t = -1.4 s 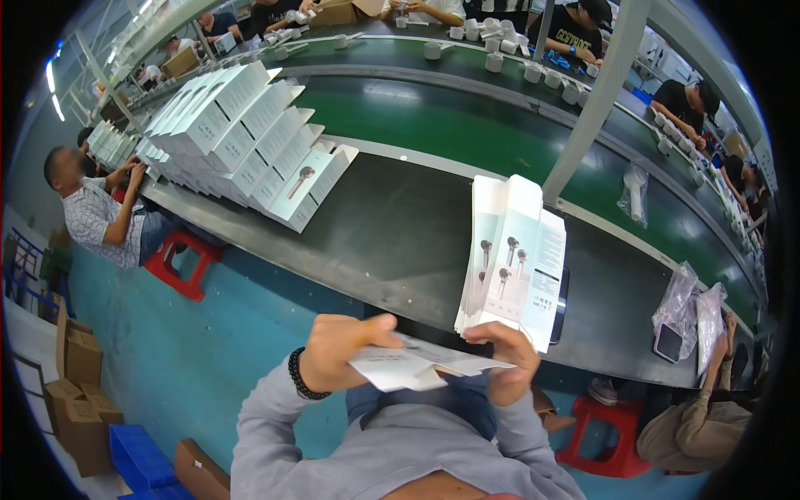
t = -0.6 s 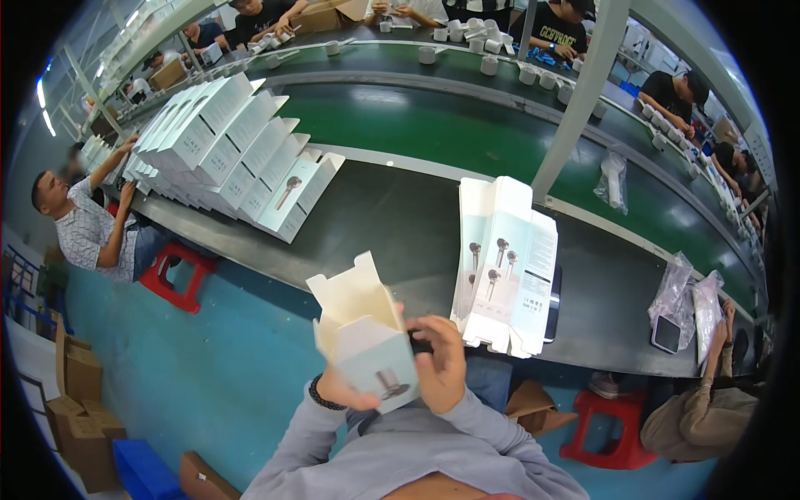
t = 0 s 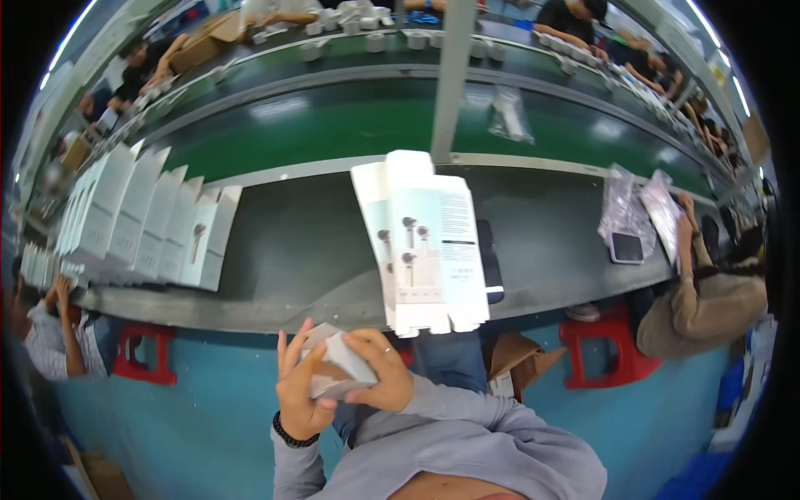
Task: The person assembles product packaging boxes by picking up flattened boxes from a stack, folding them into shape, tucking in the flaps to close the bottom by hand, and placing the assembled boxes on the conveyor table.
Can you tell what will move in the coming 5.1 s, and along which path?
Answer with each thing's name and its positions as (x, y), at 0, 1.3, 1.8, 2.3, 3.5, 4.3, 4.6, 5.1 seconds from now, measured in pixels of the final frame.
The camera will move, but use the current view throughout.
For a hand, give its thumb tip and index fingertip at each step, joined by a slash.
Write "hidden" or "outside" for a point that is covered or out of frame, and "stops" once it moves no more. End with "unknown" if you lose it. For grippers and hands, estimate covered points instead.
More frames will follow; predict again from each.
white and mint product box: (335, 362) (335, 376) (336, 376) (315, 373) (193, 229) stops
white and mint product box: (434, 244) (434, 244) (434, 244) (434, 244) (437, 252) (360, 349) (305, 387) (319, 383)
left hand: (342, 401)/(324, 346) (384, 410)/(304, 376) (385, 398)/(338, 361) (363, 404)/(281, 349) (194, 271)/(152, 286) (347, 386)/(336, 348) (318, 392)/(243, 347) (302, 429)/(300, 354)
right hand: (343, 400)/(347, 331) (344, 369)/(329, 343) (346, 366)/(334, 336) (339, 401)/(328, 332) (435, 347)/(433, 319) (415, 340)/(416, 331) (412, 400)/(397, 331) (353, 391)/(346, 360)

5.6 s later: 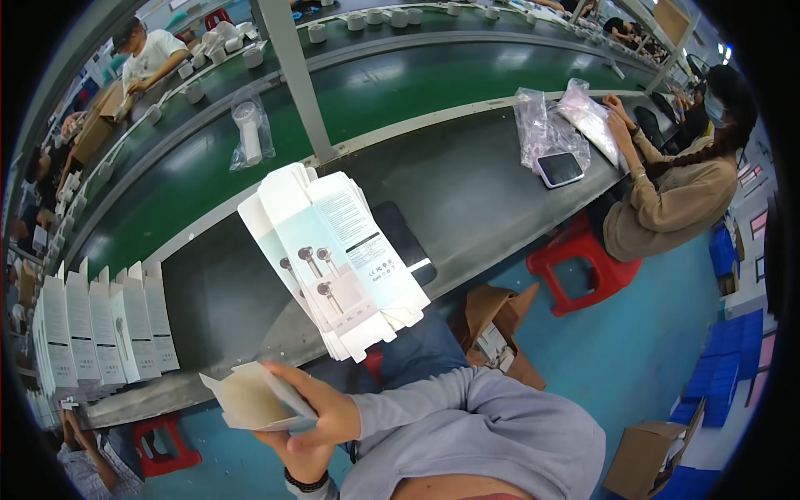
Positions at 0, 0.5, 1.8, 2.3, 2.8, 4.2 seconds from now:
white and mint product box: (260, 399) (281, 408) (262, 419) (134, 370) (113, 331) (113, 334)
white and mint product box: (345, 256) (345, 256) (345, 256) (345, 256) (345, 256) (289, 404)
left hand: (321, 420)/(239, 404) (273, 440)/(246, 407) (318, 440)/(217, 426) (140, 428)/(106, 433) (125, 365)/(103, 390) (305, 414)/(253, 401)
right hand: (290, 449)/(266, 360) (290, 440)/(268, 382) (301, 430)/(267, 375) (333, 439)/(283, 407) (413, 499)/outside (364, 401)/(350, 397)

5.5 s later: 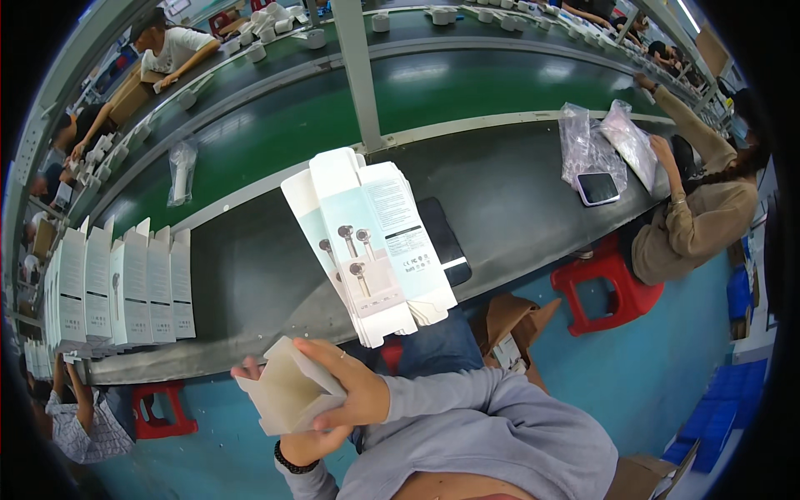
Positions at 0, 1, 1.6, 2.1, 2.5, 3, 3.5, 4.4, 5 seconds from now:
white and mint product box: (291, 387) (318, 384) (310, 390) (237, 419) (96, 301) (100, 295) stops
white and mint product box: (379, 244) (379, 244) (379, 244) (379, 244) (379, 244) (378, 237) (290, 403) (289, 427) (313, 376)
left hand: (344, 408)/(292, 374) (324, 390)/(276, 399) (369, 416)/(268, 408) (252, 459)/(209, 416) (107, 341)/(87, 349) (116, 324)/(81, 344) (320, 407)/(332, 416) (322, 437)/(297, 385) (334, 425)/(292, 371)
right hand: (318, 433)/(297, 340) (348, 390)/(328, 357) (320, 387)/(310, 361) (351, 442)/(302, 370) (390, 364)/(381, 312) (430, 332)/(406, 315) (389, 409)/(369, 404) (322, 406)/(302, 364) (329, 420)/(312, 340)

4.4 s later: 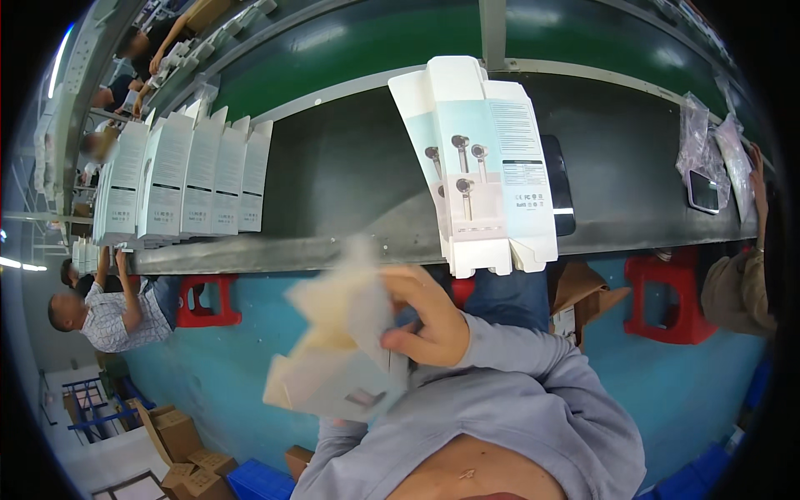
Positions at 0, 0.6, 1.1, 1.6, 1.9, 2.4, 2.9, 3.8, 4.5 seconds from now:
white and mint product box: (344, 350) (384, 297) (391, 302) (380, 311) (357, 320) (106, 216) (126, 191) stops
white and mint product box: (490, 169) (490, 169) (490, 169) (490, 169) (490, 169) (490, 169) (485, 160) (356, 314) (380, 291)
left hand: (376, 368)/(363, 302) (393, 357)/(364, 286) (398, 317)/(370, 310) (431, 352)/(358, 334) (399, 366)/(314, 311) (106, 287)/(82, 291) (135, 205)/(95, 231) (376, 331)/(302, 288) (425, 353)/(341, 291)
right hand: (387, 333)/(378, 280) (387, 347)/(392, 255) (416, 312)/(404, 273) (389, 305)/(383, 277) (381, 357)/(372, 265) (460, 358)/(455, 285) (508, 276)/(499, 243) (410, 345)/(405, 296) (388, 351)/(396, 245)

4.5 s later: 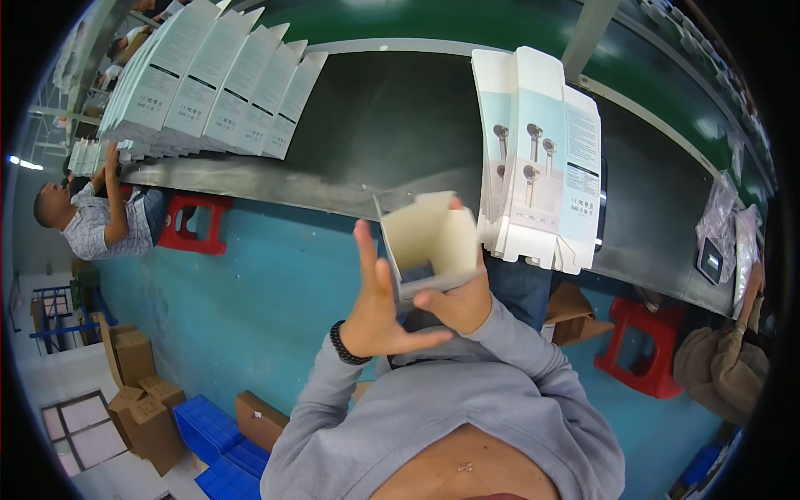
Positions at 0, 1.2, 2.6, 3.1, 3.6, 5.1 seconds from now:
white and mint product box: (428, 250) (398, 269) (300, 116) stops
white and mint product box: (551, 160) (551, 160) (551, 160) (551, 160) (572, 153) (426, 278)
left hand: (441, 328)/(379, 239) (439, 342)/(354, 278) (304, 151)/(251, 146) (303, 153)/(243, 156) (443, 237)/(377, 204) (427, 285)/(403, 261)
right hand: (410, 316)/(444, 210) (407, 286)/(411, 226) (403, 398)/(394, 373) (494, 375)/(492, 320) (581, 271)/(576, 249) (454, 304)/(456, 231)

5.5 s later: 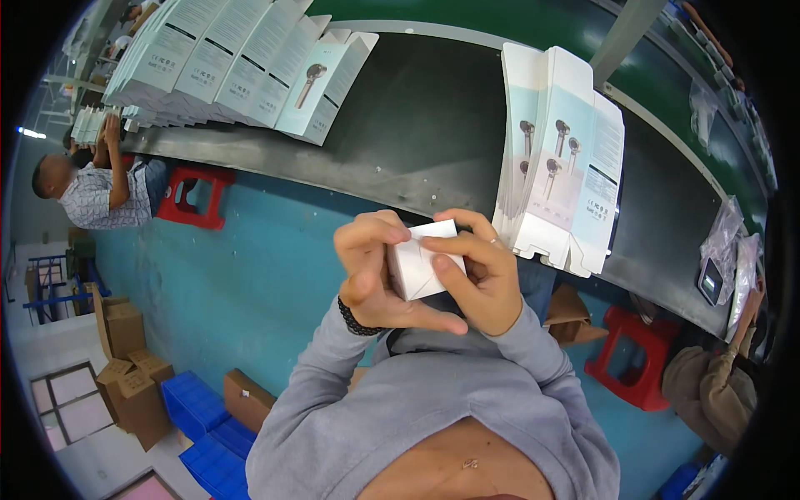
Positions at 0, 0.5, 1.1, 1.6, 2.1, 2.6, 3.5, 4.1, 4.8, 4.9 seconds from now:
white and mint product box: (425, 260) (426, 261) (382, 284) (280, 95) (292, 79) (298, 76) stops
white and mint product box: (574, 160) (574, 160) (574, 160) (574, 160) (579, 161) (558, 205) (468, 251) (467, 232) (450, 268) (447, 270)
left hand: (465, 327)/(367, 279) (460, 332)/(390, 286) (394, 341)/(385, 248) (278, 145)/(236, 138) (293, 120)/(234, 122) (446, 250)/(363, 239) (462, 273)/(434, 217) (446, 299)/(412, 221) (448, 299)/(442, 234) (448, 286)/(426, 238)
right hand: (444, 263)/(428, 245) (437, 263)/(441, 207) (396, 311)/(400, 229) (541, 276)/(560, 233) (541, 270)/(548, 235) (628, 343)/(636, 323) (486, 262)/(511, 229) (431, 350)/(499, 227) (459, 324)/(487, 233) (478, 302)/(492, 239)

